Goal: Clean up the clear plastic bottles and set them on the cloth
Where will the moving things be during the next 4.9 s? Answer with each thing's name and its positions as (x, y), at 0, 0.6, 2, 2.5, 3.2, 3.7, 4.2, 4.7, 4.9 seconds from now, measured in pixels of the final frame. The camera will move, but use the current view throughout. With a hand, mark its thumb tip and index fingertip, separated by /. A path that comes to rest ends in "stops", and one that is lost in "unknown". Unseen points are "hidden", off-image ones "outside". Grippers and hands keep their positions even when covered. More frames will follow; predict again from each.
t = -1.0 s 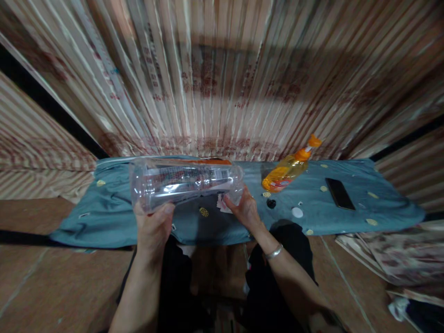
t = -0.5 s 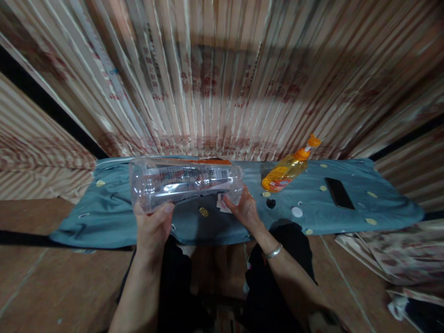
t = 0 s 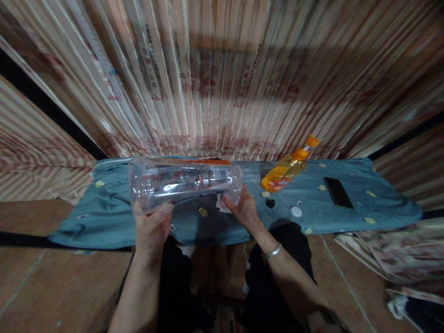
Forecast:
left hand: (175, 202)/(158, 181) (175, 201)/(159, 181) (176, 199)/(160, 178) (176, 200)/(160, 179) (175, 199)/(160, 176) (176, 200)/(160, 177) (176, 199)/(159, 177) (178, 197)/(158, 171) (177, 198)/(162, 175)

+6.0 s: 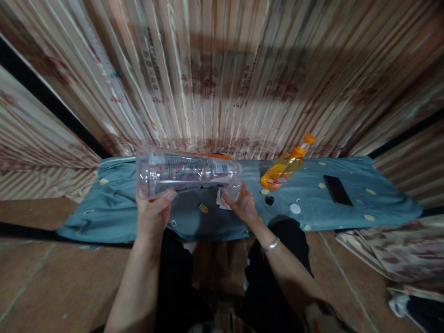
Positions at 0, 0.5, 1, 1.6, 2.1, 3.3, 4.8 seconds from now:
left hand: (178, 190)/(161, 165) (179, 189)/(161, 165) (180, 188)/(161, 165) (180, 188)/(162, 165) (180, 187)/(161, 163) (181, 187)/(159, 154) (188, 186)/(159, 153)

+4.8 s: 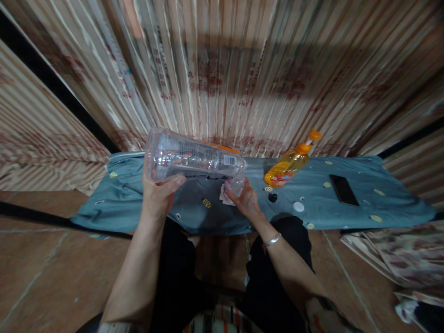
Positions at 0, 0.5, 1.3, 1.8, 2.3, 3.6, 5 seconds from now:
left hand: (193, 175)/(167, 144) (186, 178)/(168, 158) (189, 176)/(161, 141) (188, 177)/(160, 142) (189, 175)/(165, 149) (189, 175)/(163, 143) (191, 177)/(167, 145)

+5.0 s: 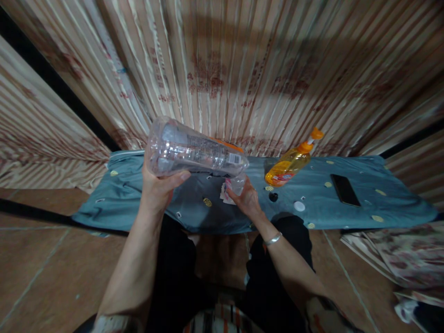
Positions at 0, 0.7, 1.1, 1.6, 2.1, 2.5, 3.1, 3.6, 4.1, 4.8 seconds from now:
large clear plastic bottle with orange label: (197, 153) (197, 152) (197, 151) (197, 149) (198, 147) (197, 146) (197, 145) (196, 144) (191, 161) (205, 174)
left hand: (192, 175)/(168, 143) (191, 173)/(172, 152) (192, 174)/(171, 151) (193, 173)/(169, 141) (193, 169)/(163, 128) (193, 167)/(166, 125) (192, 166)/(164, 121) (193, 164)/(168, 125) (172, 172)/(168, 168) (181, 188)/(193, 183)

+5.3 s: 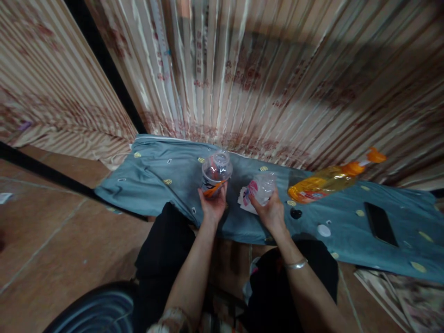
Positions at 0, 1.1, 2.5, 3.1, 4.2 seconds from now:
small clear plastic bottle with pink label: (261, 189) (261, 188) (252, 193) (253, 185) (257, 187)
white tissue: (246, 202) (246, 202) (263, 204) (264, 187) (268, 182)
left hand: (201, 185)/(217, 181) (205, 196)/(223, 191) unknown
right hand: (250, 193)/(266, 184) (250, 194)/(267, 182) (264, 200)/(259, 194) (265, 196)/(264, 179) (257, 195)/(266, 179)

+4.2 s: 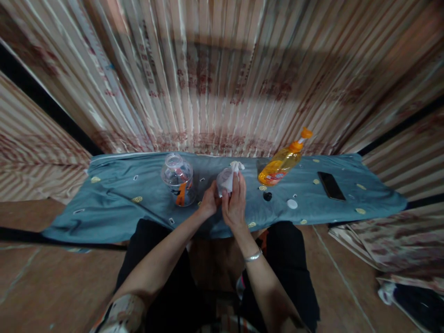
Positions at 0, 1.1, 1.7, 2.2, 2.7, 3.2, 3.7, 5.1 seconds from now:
white tissue: (232, 176) (239, 201) stops
black bottle cap: (267, 196) (267, 196) (264, 196) (231, 175) stops
right hand: (226, 190)/(231, 173) (250, 197)/(249, 188) (264, 200)/(259, 195) (235, 180)/(224, 176) (227, 183)/(223, 173) (225, 181)/(229, 175) (226, 183)/(225, 176) (223, 182)/(225, 176)

